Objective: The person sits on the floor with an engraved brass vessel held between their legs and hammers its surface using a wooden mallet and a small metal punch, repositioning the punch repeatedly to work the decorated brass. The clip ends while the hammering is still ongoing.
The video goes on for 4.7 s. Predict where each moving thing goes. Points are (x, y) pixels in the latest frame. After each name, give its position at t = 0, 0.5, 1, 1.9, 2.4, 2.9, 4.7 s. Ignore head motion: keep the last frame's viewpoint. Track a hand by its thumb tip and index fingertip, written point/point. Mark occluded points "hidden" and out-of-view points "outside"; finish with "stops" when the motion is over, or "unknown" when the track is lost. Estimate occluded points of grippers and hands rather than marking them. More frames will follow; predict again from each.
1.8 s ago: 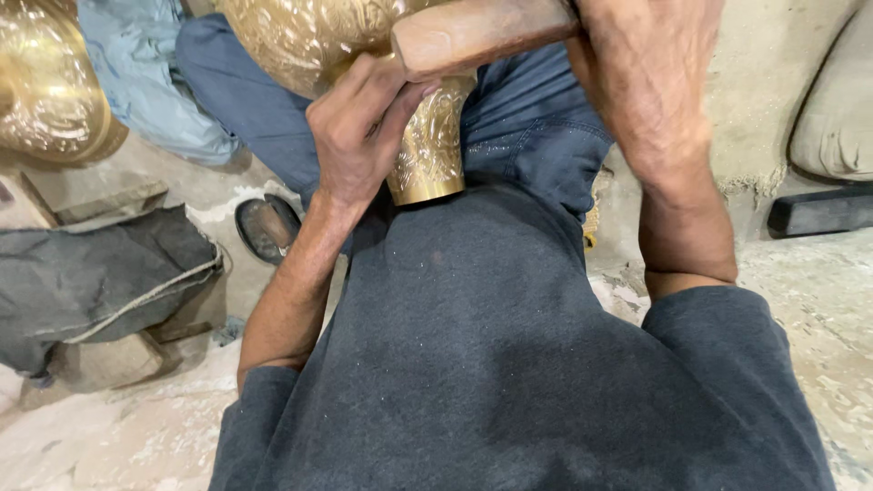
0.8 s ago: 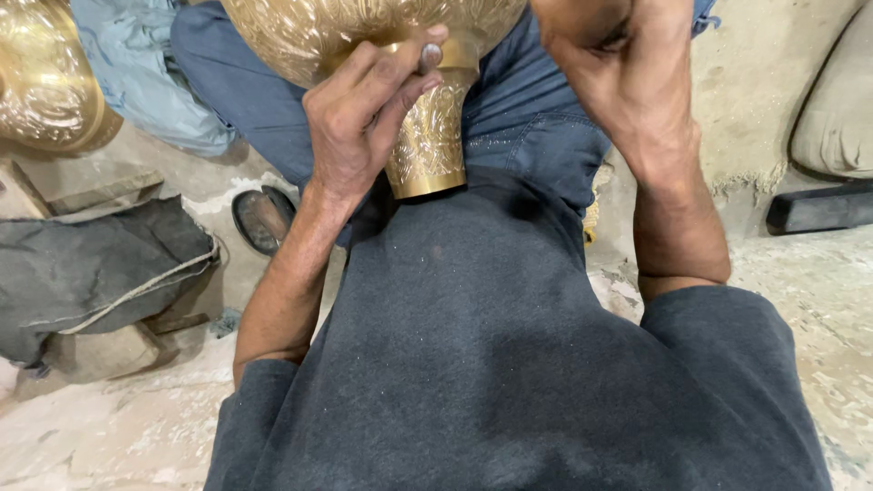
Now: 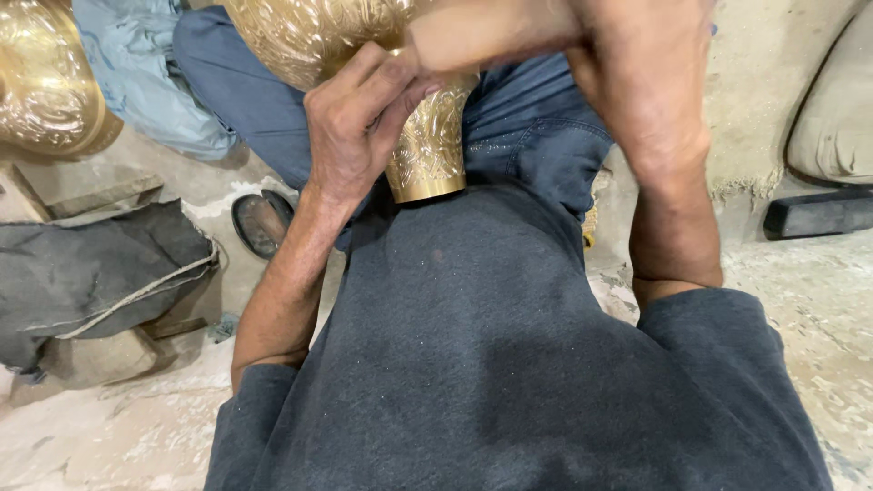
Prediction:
wooden mallet: (505, 30) (541, 18) (506, 31) (519, 18) (558, 13) (606, 6) (498, 26)
small metal punch: (433, 60) (436, 58) (422, 57) (395, 55) (383, 71) (413, 76) hidden
left hand: (440, 84)/(434, 44) (439, 85)/(432, 46) (438, 85)/(430, 52) (411, 81)/(400, 60) (432, 87)/(408, 64) (435, 88)/(412, 64) (422, 88)/(409, 66)
right hand: (590, 37)/(601, 18) (587, 31)/outside (590, 38)/outside (583, 35)/outside unknown

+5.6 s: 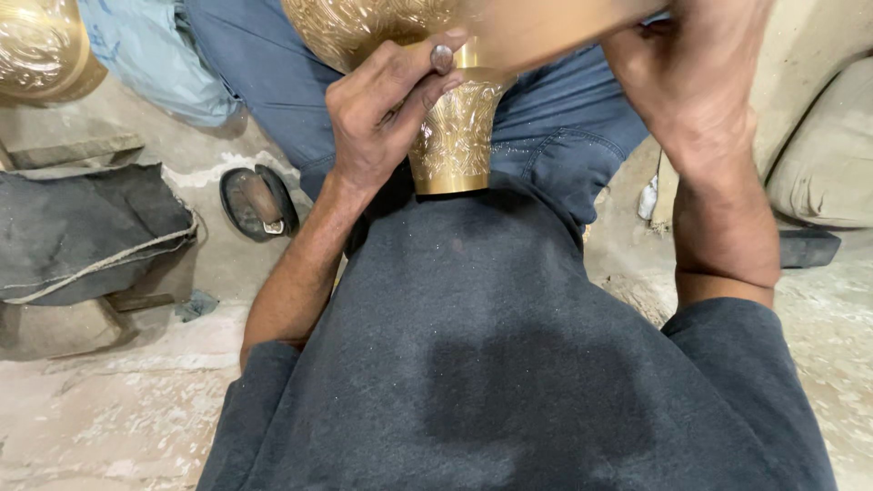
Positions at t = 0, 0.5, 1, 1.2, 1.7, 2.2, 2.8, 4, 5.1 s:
wooden mallet: (570, 25) (592, 29) (593, 20) (572, 30) (570, 25) (513, 38) (545, 34) (519, 46) (544, 16)
small metal punch: (439, 59) (441, 59) (442, 60) (444, 63) (448, 65) hidden hidden hidden (395, 26)
left hand: (454, 78)/(445, 42) (451, 82)/(445, 47) (443, 81)/(438, 57) (447, 84)/(444, 44) (440, 85)/(443, 58) (435, 81)/(443, 53) (436, 85)/(436, 73) (433, 85)/(444, 63) (422, 54)/(407, 13)
right hand: (638, 30)/(635, 1) (627, 22)/(631, 0) (608, 31)/outside (628, 36)/outside (610, 40)/(619, 5) (628, 36)/outside (628, 45)/(626, 0) (622, 21)/outside (573, 65)/(594, 11)

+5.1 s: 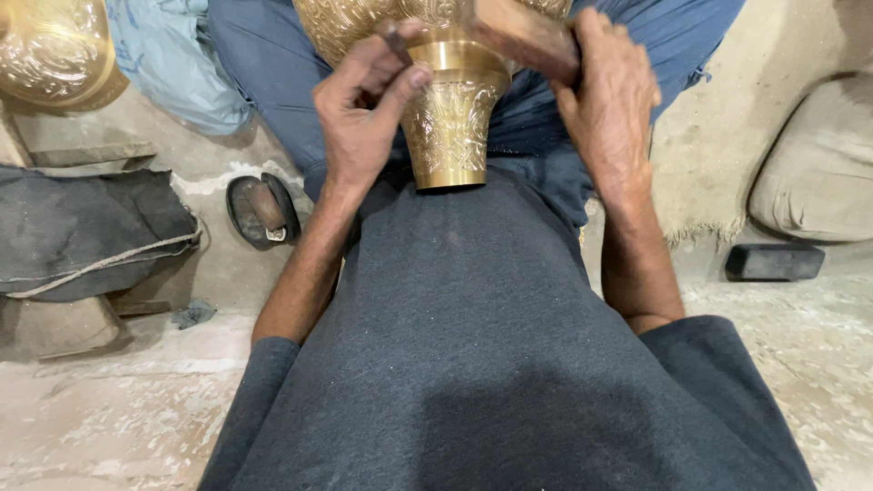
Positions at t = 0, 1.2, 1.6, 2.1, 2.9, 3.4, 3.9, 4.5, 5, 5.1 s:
wooden mallet: (535, 41) (518, 54) (520, 78) (526, 77) (528, 72) (566, 58) (548, 47) (592, 31) (646, 5) (572, 38)
small metal punch: (398, 45) (425, 69) hidden hidden hidden (457, 77) (473, 69) (494, 58) stops
left hand: (423, 71)/(410, 33) (447, 92)/(434, 62) (440, 105)/(431, 81) (444, 100)/(447, 65) (451, 99)/(446, 72) (455, 98)/(449, 73) (469, 93)/(461, 69) (488, 90)/(484, 53) (492, 85)/(490, 42) (490, 85)/(490, 39)
right hand: (563, 86)/(581, 36) (594, 87)/(602, 45) (604, 77)/(595, 46) (592, 45)/(601, 33) (604, 59)/(603, 33) (607, 68)/(606, 30) (617, 59)/(613, 21) (605, 36)/outside (619, 59)/(625, 9) (613, 56)/(623, 11)

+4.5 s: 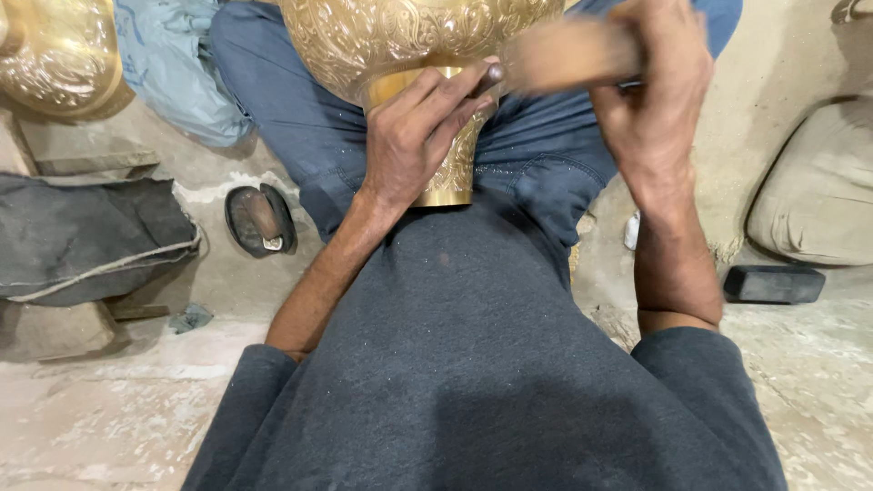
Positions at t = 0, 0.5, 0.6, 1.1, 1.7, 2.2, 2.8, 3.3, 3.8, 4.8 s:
wooden mallet: (584, 55) (638, 30) (565, 60) (565, 58) (632, 38) (632, 45) (561, 55) (559, 42) (547, 51) (542, 50)
small metal punch: (488, 78) (494, 75) (494, 75) (492, 74) (490, 73) (492, 72) (479, 86) (467, 82) (456, 91) (453, 96)
left hand: (482, 108)/(477, 73) (486, 104)/(483, 62) (485, 104)/(483, 60) (486, 104)/(484, 64) (488, 101)/(486, 59) (484, 100)/(483, 58) (484, 101)/(478, 60) (472, 108)/(464, 67) stops
right hand: (597, 59)/(624, 1) (612, 81)/(616, 34) (606, 78)/(614, 36) (607, 79)/(615, 36) (597, 70)/(616, 19) (596, 73)/(625, 18) (604, 76)/(612, 35) (609, 67)/(621, 24) (603, 71)/(620, 21) (619, 75)/(617, 29)

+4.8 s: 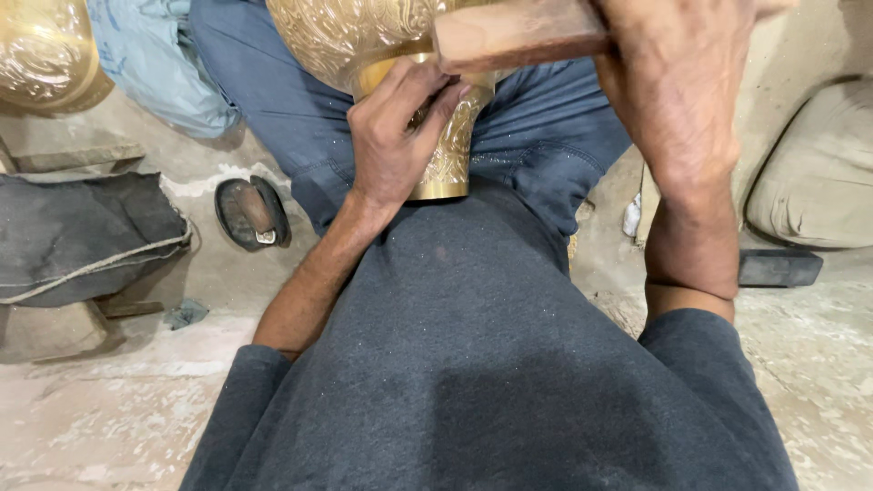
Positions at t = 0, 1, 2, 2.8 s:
wooden mallet: (539, 31) (550, 22) (623, 22) (616, 16)
small metal punch: (447, 82) (455, 63) stops
right hand: (619, 57)/(618, 9) (617, 50)/(627, 19) (585, 46)/(603, 13) (607, 43)/(613, 22)

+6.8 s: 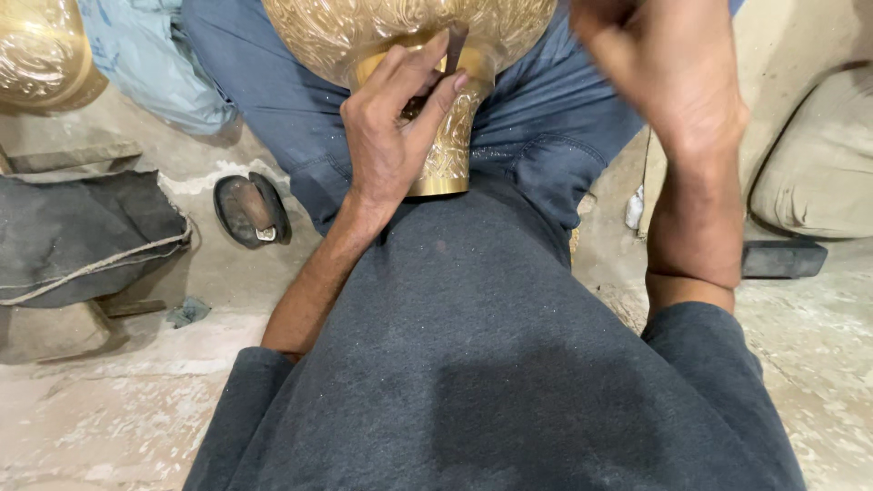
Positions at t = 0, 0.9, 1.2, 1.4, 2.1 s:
wooden mallet: (607, 11) (587, 27) (541, 40) (540, 45) (607, 35)
small metal punch: (454, 49) (461, 58) (471, 56) (471, 60) (473, 53)
left hand: (461, 84)/(444, 47) (464, 87)/(459, 42) (468, 95)/(467, 47) (470, 92)/(472, 46) (468, 94)/(465, 49)
right hand: (581, 28)/(602, 10) (568, 53)/outside (562, 88)/(575, 11) (558, 81)/(571, 25) (571, 67)/(601, 36)

